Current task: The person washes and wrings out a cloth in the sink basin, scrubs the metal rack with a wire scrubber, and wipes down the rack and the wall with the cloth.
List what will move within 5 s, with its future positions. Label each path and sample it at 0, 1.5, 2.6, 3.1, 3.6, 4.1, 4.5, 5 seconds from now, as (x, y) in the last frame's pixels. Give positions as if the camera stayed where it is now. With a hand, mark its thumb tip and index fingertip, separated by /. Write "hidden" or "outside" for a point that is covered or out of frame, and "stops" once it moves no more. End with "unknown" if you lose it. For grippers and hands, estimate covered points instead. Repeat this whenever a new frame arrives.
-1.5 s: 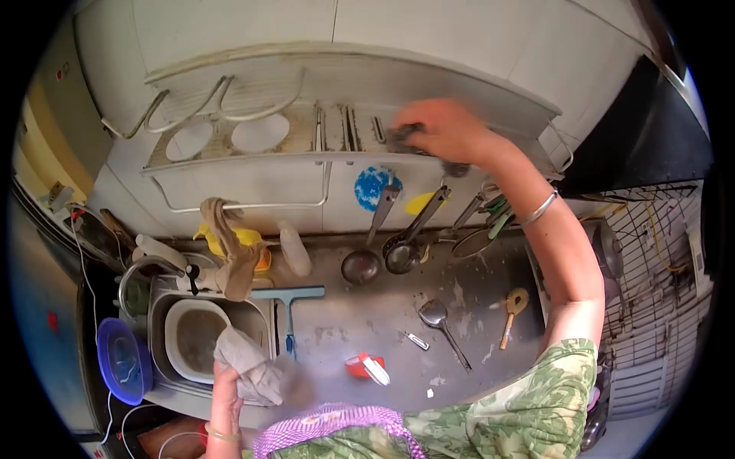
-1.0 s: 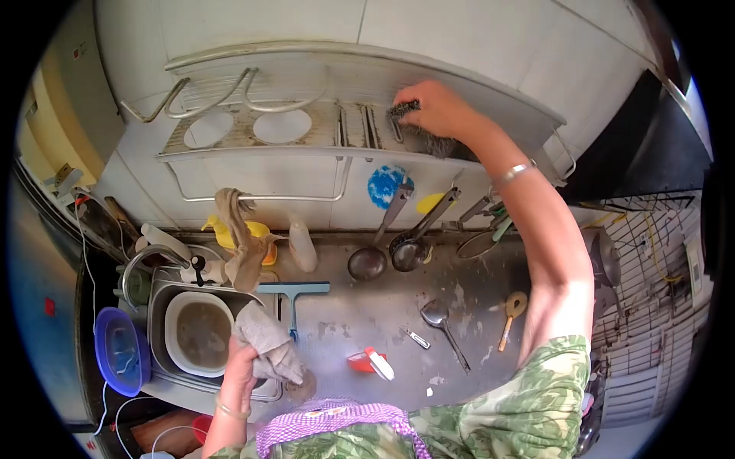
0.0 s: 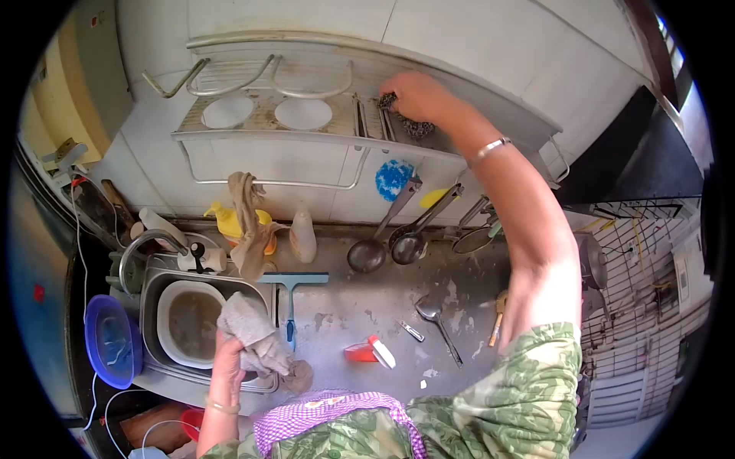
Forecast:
dark steel wire scrubber: (409, 120) (396, 107) (412, 95) (401, 84) (381, 79) (386, 78) (396, 105) (393, 109)
beige cleaning cloth: (255, 335) (243, 330) (244, 345) (237, 347) (235, 352) (211, 359) (222, 354) (235, 347)
left hand: (249, 334)/(242, 308) (241, 335)/(235, 311) (239, 344)/(235, 320) (232, 347)/(229, 324) (232, 352)/(229, 330) (210, 358)/(202, 336) unknown
right hand: (396, 113)/(387, 101) (371, 99)/(365, 92) (375, 107)/(369, 83) (351, 98)/(347, 72) (311, 112)/(296, 100) (335, 104)/(324, 96) (354, 117)/(343, 97) (345, 117)/(345, 106)

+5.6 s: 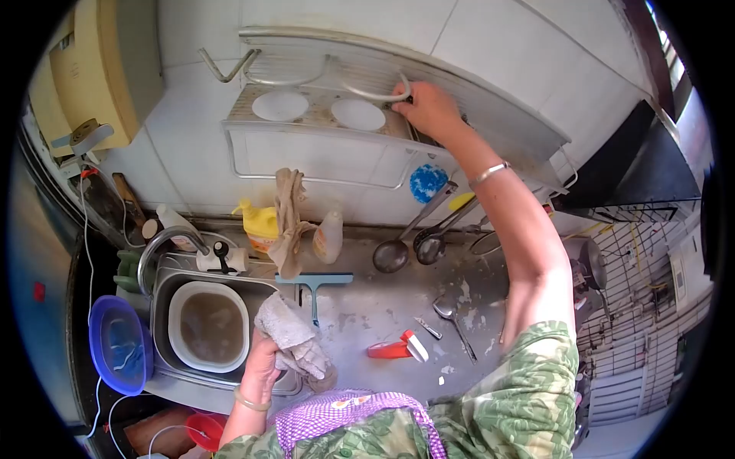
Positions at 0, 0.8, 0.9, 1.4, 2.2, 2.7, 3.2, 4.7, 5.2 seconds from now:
dark steel wire scrubber: (405, 104) (445, 210) (399, 240) (411, 285) stops
beige cleaning cloth: (291, 336) (273, 332) (292, 317) (503, 171) (498, 141) (484, 137) (536, 162) (519, 140) (535, 157)
left hand: (287, 336)/(280, 309) (266, 330)/(259, 306) (284, 316)/(277, 290) (450, 251)/(421, 188) (322, 136)/(305, 115) (333, 129)/(318, 103) (339, 129)/(324, 99) (330, 129)/(321, 103) (328, 128)/(321, 101)
right hand: (396, 112)/(397, 105) (441, 223)/(439, 209) (411, 262)/(411, 238) (512, 165)/(516, 140) (513, 157)/(507, 152) (508, 160)/(495, 152) (543, 164)/(541, 156) (537, 139)/(521, 133) (537, 159)/(546, 142)

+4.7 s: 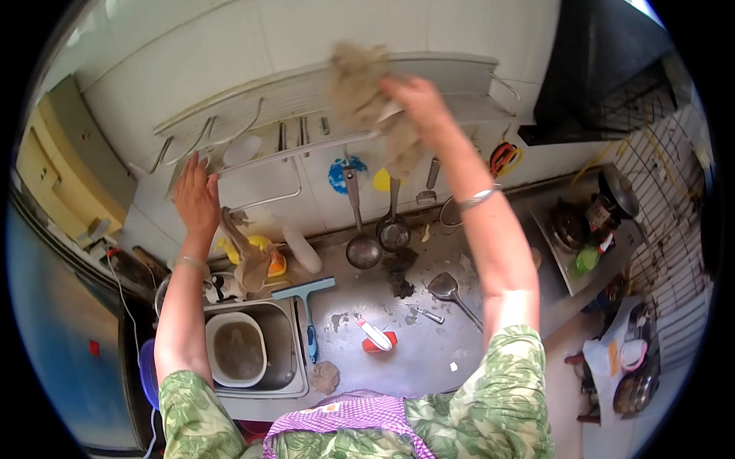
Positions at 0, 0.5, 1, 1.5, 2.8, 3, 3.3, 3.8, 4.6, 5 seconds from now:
beige cleaning cloth: (370, 98) (446, 100) (334, 149) (329, 144) (399, 85) (265, 85) (192, 105) (319, 97) (183, 132) (245, 119)
left hand: (214, 174)/(204, 159) (213, 174)/(203, 158) (215, 175)/(204, 158) (216, 176)/(199, 159) (215, 177)/(199, 158) (215, 177)/(197, 159) (213, 182)/(196, 164) (214, 182)/(195, 169) (209, 185)/(192, 176) (206, 187)/(191, 177)
right hand: (382, 85)/(377, 88) (443, 101)/(456, 78) (314, 119)/(314, 111) (310, 118)/(313, 105) (406, 49)/(423, 33) (267, 77)/(257, 58) (171, 133)/(162, 132) (321, 36)/(321, 23) (185, 123)/(176, 131) (254, 96)/(242, 97)

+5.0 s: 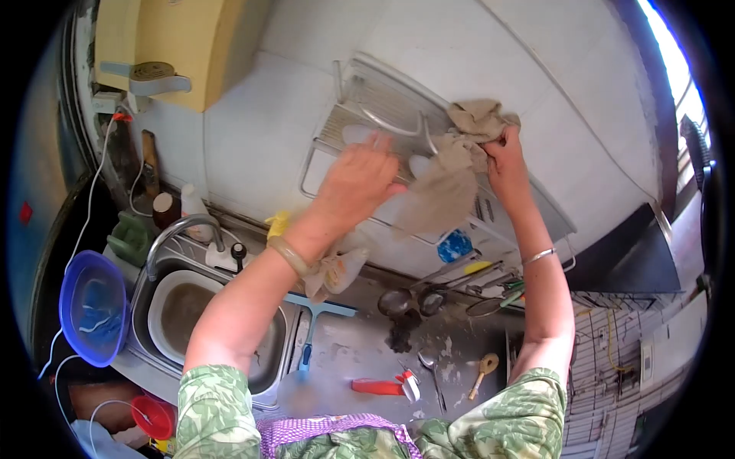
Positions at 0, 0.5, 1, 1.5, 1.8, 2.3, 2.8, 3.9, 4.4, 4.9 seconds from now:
beige cleaning cloth: (459, 155) (494, 207) (462, 208) (345, 173) (402, 170) (396, 189) (314, 179) (292, 131) (301, 242) (394, 215)
left hand: (400, 189)/(391, 161) (400, 185)/(395, 163) (400, 184)/(400, 163) (383, 195)/(390, 163) (377, 186)/(392, 161) (372, 182)/(391, 158) (278, 163)/(276, 143) (302, 190)/(286, 167) (290, 261)/(295, 196) (333, 157)/(328, 142)
right hand: (489, 152)/(477, 138) (537, 194)/(539, 182) (468, 169)/(475, 151) (356, 121)/(357, 97) (450, 158)/(448, 133) (429, 142)/(432, 126) (310, 126)/(331, 116) (289, 126)/(302, 127) (395, 215)/(371, 166) (464, 244)/(471, 214)

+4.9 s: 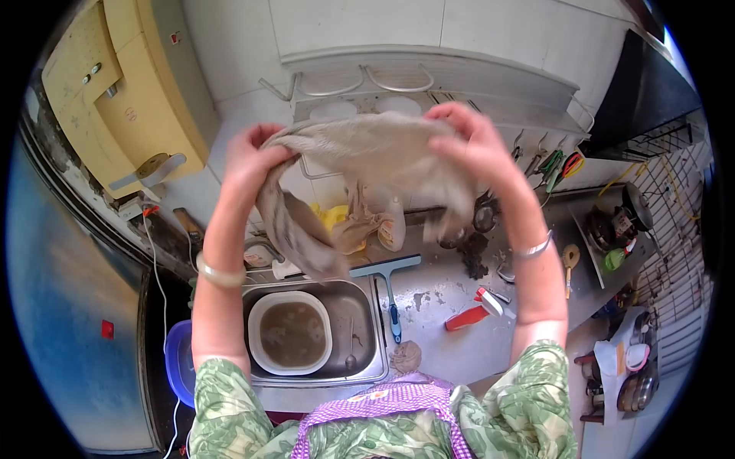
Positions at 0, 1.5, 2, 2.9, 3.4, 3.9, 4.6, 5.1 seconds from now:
beige cleaning cloth: (362, 155) (324, 113) (307, 118) (298, 130) (444, 117) (342, 43) (339, 69) (397, 66)
left hand: (295, 142)/(290, 134) (291, 112)/(285, 114) (272, 119)/(262, 124) (266, 139)/(258, 129) (425, 148)/(416, 135) (291, 21)/(283, 5) (290, 75)/(285, 74) (269, 100)/(267, 108)
right hand: (429, 146)/(429, 119) (346, 104)/(364, 101) (332, 115)/(333, 113) (319, 123)/(320, 116) (475, 102)/(478, 103) (392, 22)/(393, 13) (385, 53)/(392, 45) (484, 60)/(495, 62)

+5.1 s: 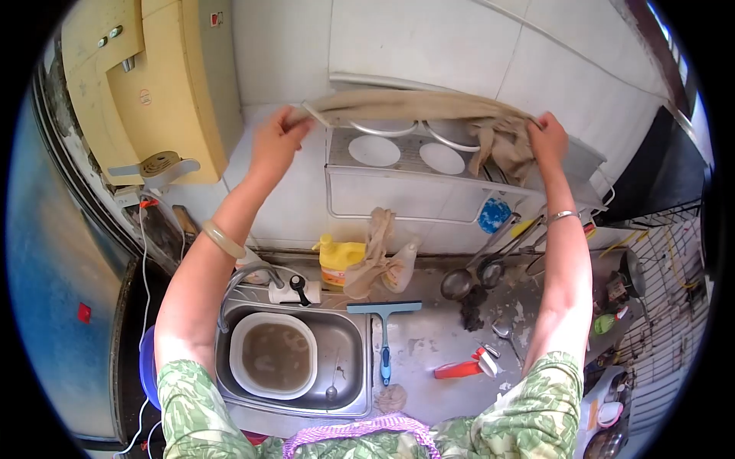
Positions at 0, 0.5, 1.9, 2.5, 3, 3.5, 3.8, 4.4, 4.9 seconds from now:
beige cleaning cloth: (454, 115) (527, 151) (564, 108) (547, 167) (623, 121) (582, 106) (640, 57) (491, 13) outside
left hand: (310, 120)/(304, 129) (396, 158)/(386, 160) (391, 155)/(383, 160) (391, 152)/(381, 159) (393, 152)/(383, 158) (392, 152)/(385, 158) (391, 154)/(384, 160) (393, 155)/(385, 161) (392, 157)/(380, 164)
right hand: (534, 124)/(542, 127) (554, 129)/(552, 122) (544, 63)/(543, 54) (527, 175)/(535, 152) (644, 108)/(644, 113) (596, 99)/(603, 92) (629, 42)/(635, 48) (499, 9)/outside outside

